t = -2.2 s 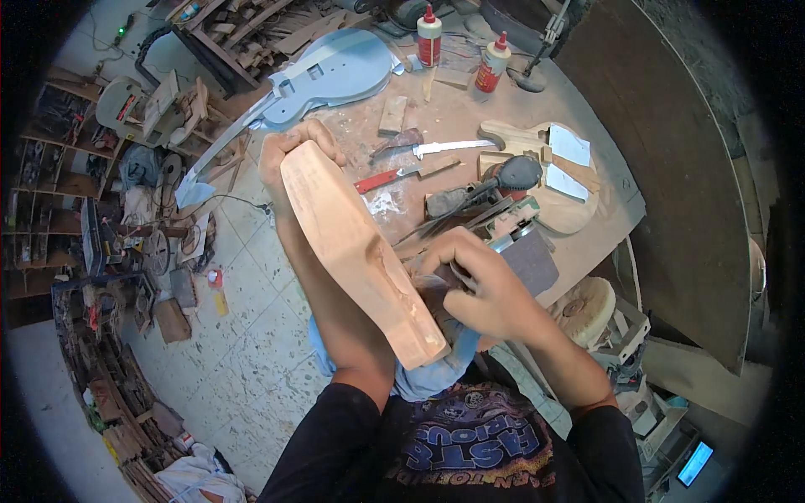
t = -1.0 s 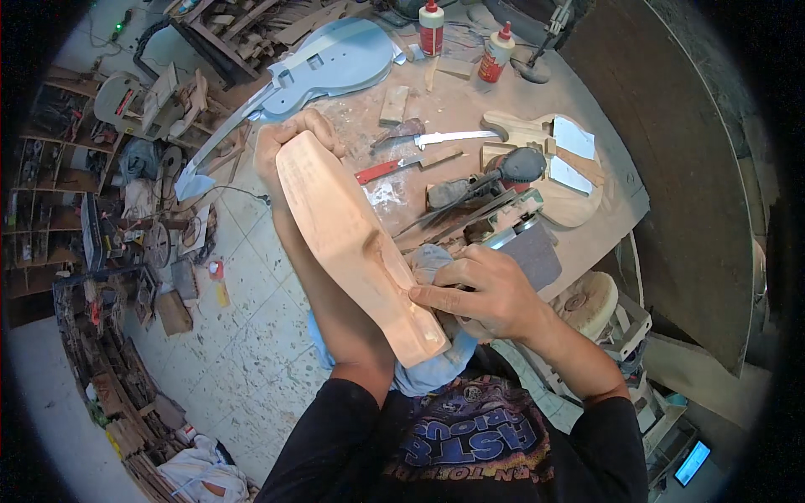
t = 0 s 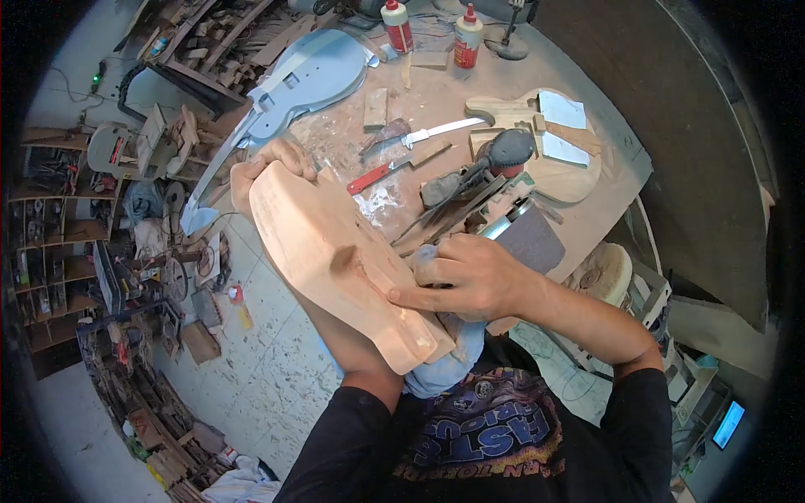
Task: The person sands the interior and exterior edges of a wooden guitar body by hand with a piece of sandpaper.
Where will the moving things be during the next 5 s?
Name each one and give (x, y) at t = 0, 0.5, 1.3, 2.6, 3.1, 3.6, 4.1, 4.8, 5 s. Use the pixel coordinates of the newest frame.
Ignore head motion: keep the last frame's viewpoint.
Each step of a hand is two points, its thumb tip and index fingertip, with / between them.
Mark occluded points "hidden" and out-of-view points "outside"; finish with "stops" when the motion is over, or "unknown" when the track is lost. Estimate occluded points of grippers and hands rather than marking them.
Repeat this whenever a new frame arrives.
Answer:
small folded piece of sandpaper: (420, 253) (428, 266) (466, 268) (469, 275) (441, 267) (451, 279) (446, 288) (428, 281) (431, 288)
right hand: (439, 300)/(401, 296) (419, 282)/(381, 277) (448, 279)/(429, 260) (475, 258)/(460, 257) (441, 275)/(427, 239) (436, 300)/(431, 274) (436, 311)/(421, 275) (410, 299)/(416, 283) (413, 303)/(421, 289)

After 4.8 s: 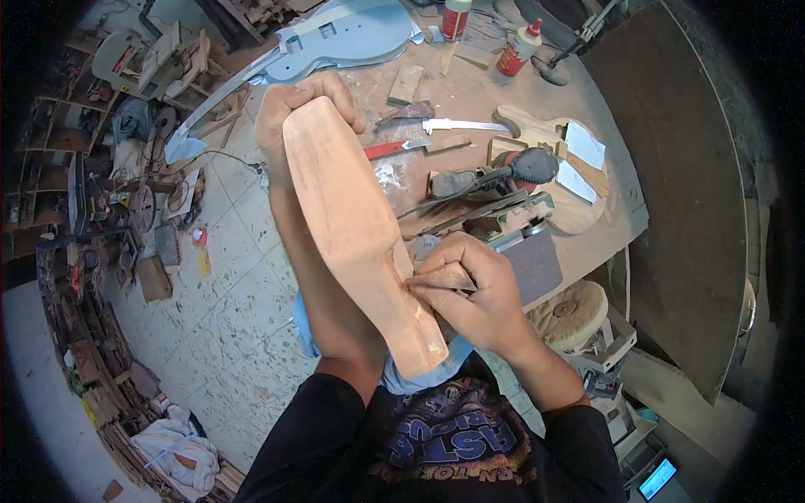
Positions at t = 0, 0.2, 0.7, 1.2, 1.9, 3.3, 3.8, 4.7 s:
right hand: (423, 292)/(434, 277) (424, 297)/(437, 285) (416, 295)/(436, 284) (415, 292)/(445, 287) (415, 294)/(443, 287) (417, 291)/(437, 283) (458, 279)/(470, 276) (416, 294)/(441, 286)

